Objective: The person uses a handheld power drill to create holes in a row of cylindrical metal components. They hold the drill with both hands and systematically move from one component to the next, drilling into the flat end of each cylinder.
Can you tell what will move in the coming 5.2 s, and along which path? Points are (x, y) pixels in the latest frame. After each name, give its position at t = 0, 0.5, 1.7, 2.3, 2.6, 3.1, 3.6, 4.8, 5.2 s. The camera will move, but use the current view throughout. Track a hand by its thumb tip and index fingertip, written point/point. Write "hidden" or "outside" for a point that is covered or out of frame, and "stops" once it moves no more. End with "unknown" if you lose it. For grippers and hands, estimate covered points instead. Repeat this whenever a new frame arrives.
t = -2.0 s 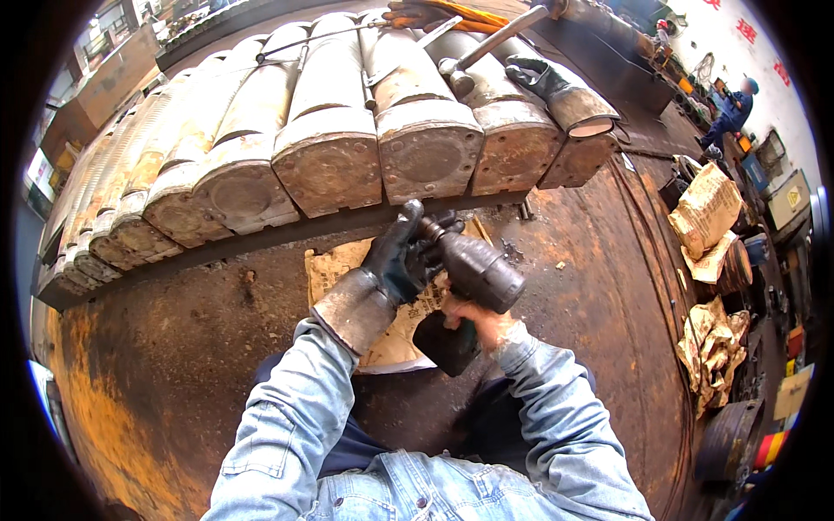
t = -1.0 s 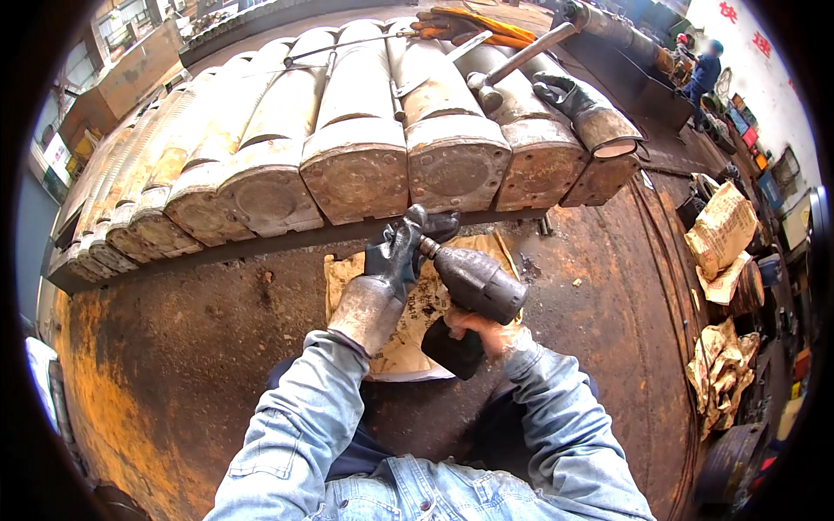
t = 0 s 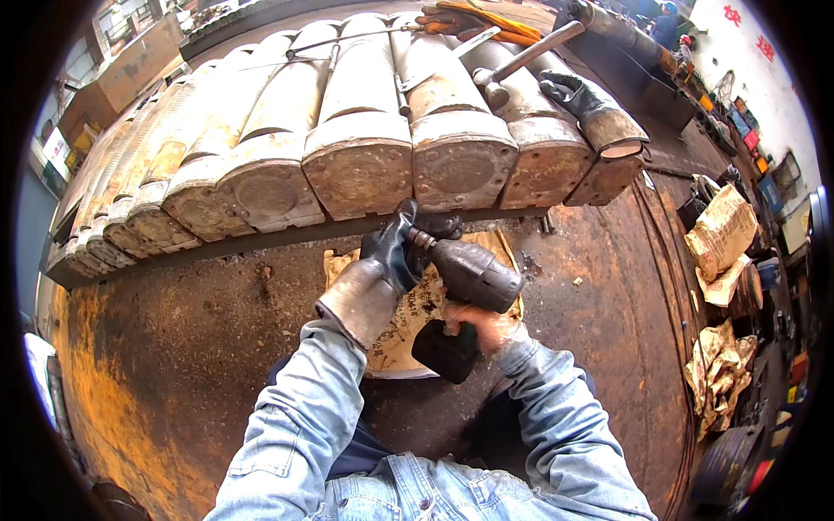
black cordless power drill: (472, 281) (487, 266) (472, 258) (460, 262) (464, 260) (471, 260) (466, 261) (484, 255) (478, 252)
left hand: (399, 204)/(431, 219) (417, 238)/(412, 235) (419, 252)/(413, 244) (405, 242)/(401, 236) (381, 226)/(379, 223) (367, 234)/(365, 231) (370, 237)/(368, 230) (395, 238)/(391, 234) (399, 237)/(393, 232)
right hand: (449, 313)/(449, 309) (461, 293)/(458, 286) (449, 271)/(452, 266) (423, 273)/(425, 269) (426, 280)/(429, 271) (437, 266)/(436, 266) (434, 262)/(431, 262) (459, 272)/(463, 262) (463, 263)/(461, 255)

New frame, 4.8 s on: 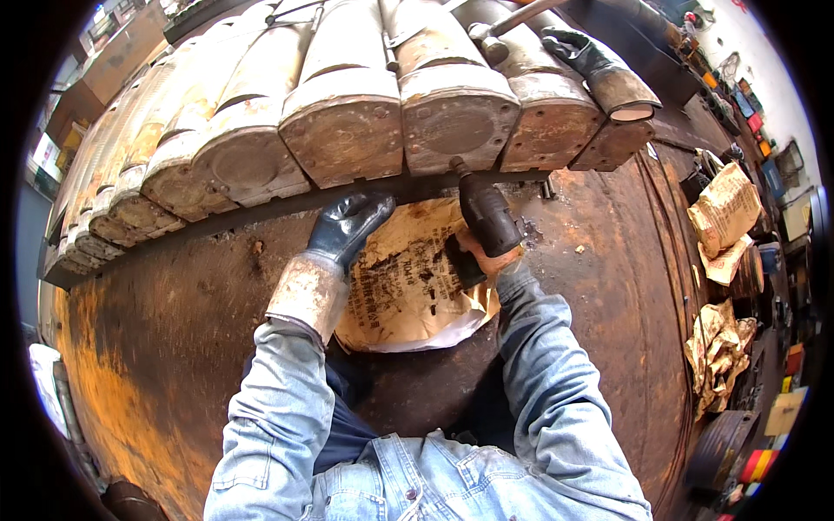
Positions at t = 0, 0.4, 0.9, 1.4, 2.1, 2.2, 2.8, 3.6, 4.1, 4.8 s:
black cordless power drill: (486, 220) (480, 217) (461, 218) (473, 220) (472, 220) (471, 221) (470, 225) (471, 217) stops
left hand: (389, 203)/(385, 199) (393, 202)/(387, 196) (394, 208)/(390, 201) (393, 204)/(388, 198) (395, 209)/(392, 202) (396, 207)/(393, 202) (364, 202)/(362, 198) (390, 205)/(386, 199) stops
right hand: (459, 238)/(464, 228) (464, 229)/(461, 221) (449, 232)/(454, 217) (462, 222)/(461, 210) (442, 236)/(447, 225) (437, 235)/(441, 232) (433, 239)/(438, 230) (463, 208)/(459, 198) (466, 221)/(461, 210) (486, 209)/(476, 205)

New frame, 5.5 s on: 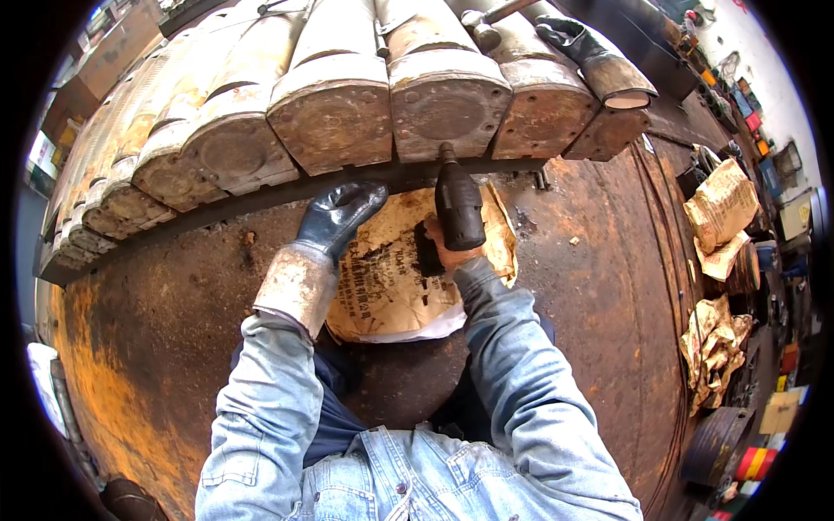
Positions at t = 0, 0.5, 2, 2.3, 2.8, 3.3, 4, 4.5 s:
black cordless power drill: (457, 210) (489, 207) (460, 216) (458, 217) (455, 217) (456, 216) (457, 216) (470, 212)
left hand: (380, 195)/(377, 190) (370, 181)/(368, 175) (340, 195)/(340, 183) (318, 189)/(318, 177) (313, 195)/(313, 183) (318, 199)/(319, 187) (319, 201)/(319, 188) (346, 194)/(346, 187)
right hand: (427, 229)/(428, 219) (461, 223)/(459, 220) (421, 219)/(416, 217) (416, 224)/(413, 229) (419, 221)/(413, 224) (416, 216)/(415, 214) (421, 218)/(414, 222) (436, 228)/(439, 219)

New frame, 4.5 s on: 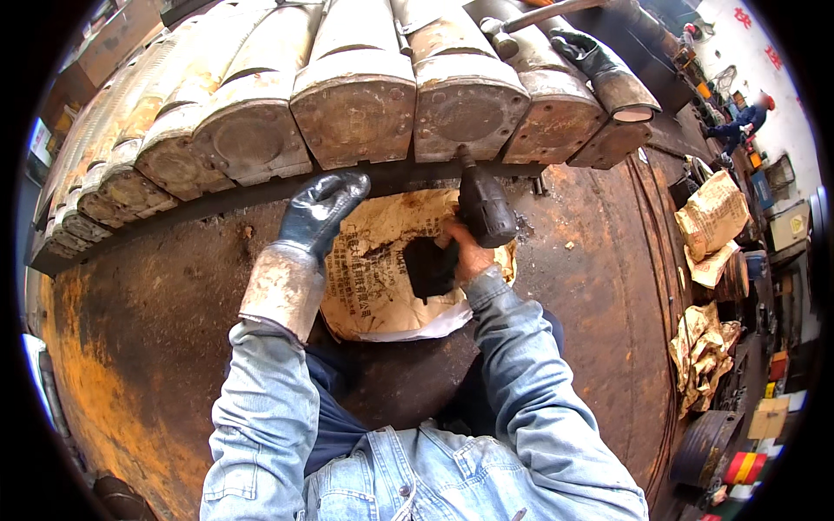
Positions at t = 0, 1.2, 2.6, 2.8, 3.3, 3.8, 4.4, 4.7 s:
black cordless power drill: (480, 212) (459, 245) (455, 234) (468, 222) (467, 196) (446, 197) stops
left hand: (365, 187)/(363, 181) (397, 172)/(412, 166) (372, 156)/(386, 154) (374, 160)/(382, 168) (383, 191)/(381, 186) (355, 186)/(353, 188) stops
right hand: (446, 226)/(449, 218) (437, 283)/(434, 258) (428, 272)/(419, 247) (432, 257)/(428, 237) (432, 218)/(432, 215) (437, 209)/(430, 202) (409, 219)/(415, 214) (429, 213)/(425, 205)

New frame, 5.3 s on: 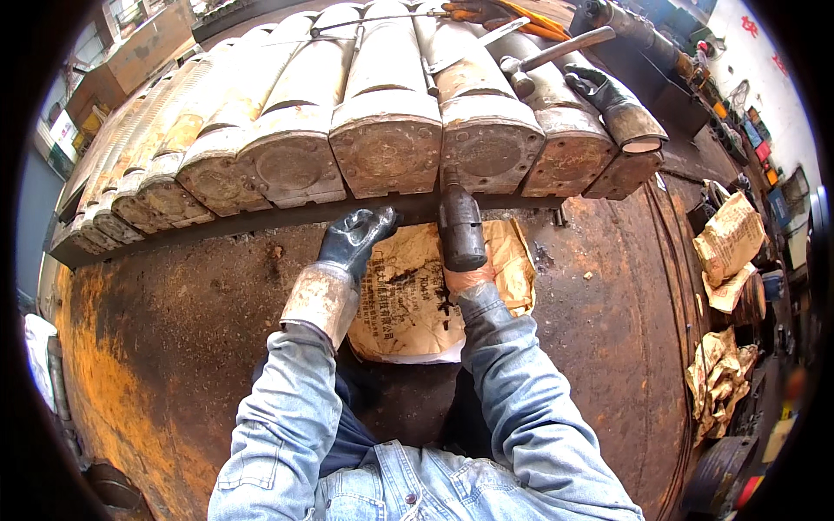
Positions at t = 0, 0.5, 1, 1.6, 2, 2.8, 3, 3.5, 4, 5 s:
black cordless power drill: (460, 229) (466, 230) (457, 232) (455, 229) (463, 233) (469, 231) (473, 225) (478, 231) (485, 232) (506, 260)
left hand: (390, 215)/(389, 217) (386, 209)/(390, 218) (387, 211)/(392, 216) (378, 211)/(382, 216) (377, 219)/(381, 219) (372, 230)/(375, 225) (379, 220)/(382, 220) (411, 199)/(418, 209) (427, 177)/(444, 199) (448, 240)/(467, 216)
right hand: (463, 233)/(454, 220) (434, 241)/(434, 243) (426, 243)/(429, 240) (459, 233)/(451, 226) (474, 223)/(459, 214) (480, 223)/(467, 217) (486, 222)/(473, 213) (454, 251)/(461, 239) (459, 257)/(459, 249) (485, 289)/(482, 272)

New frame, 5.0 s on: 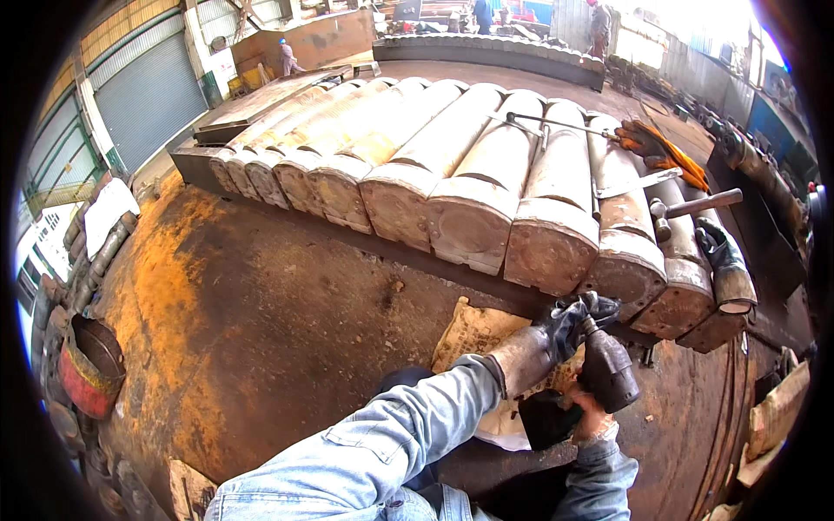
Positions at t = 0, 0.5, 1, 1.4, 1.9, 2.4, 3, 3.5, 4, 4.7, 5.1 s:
black cordless power drill: (603, 374) (594, 371) (613, 352) (608, 329) (609, 323) (599, 323) (609, 328) (599, 353) (591, 367) (583, 360) (599, 330)
left hand: (573, 343)/(593, 329) (546, 344)/(552, 326) (556, 339)/(548, 327) (538, 325)/(539, 315) (540, 322)/(539, 311) (537, 318)/(536, 310) (545, 289)/(544, 298) (571, 280)/(589, 303) (571, 291)/(586, 295) (551, 283)/(561, 288) (541, 335)/(535, 319)
right hand: (574, 393)/(577, 379) (567, 391)/(569, 373) (581, 360)/(588, 349) (574, 332)/(581, 317) (594, 331)/(603, 309) (602, 302)/(593, 291) (586, 314)/(600, 296) (567, 371)/(570, 364) (562, 390)/(563, 383) (556, 377)/(561, 363) (565, 342)/(571, 337)

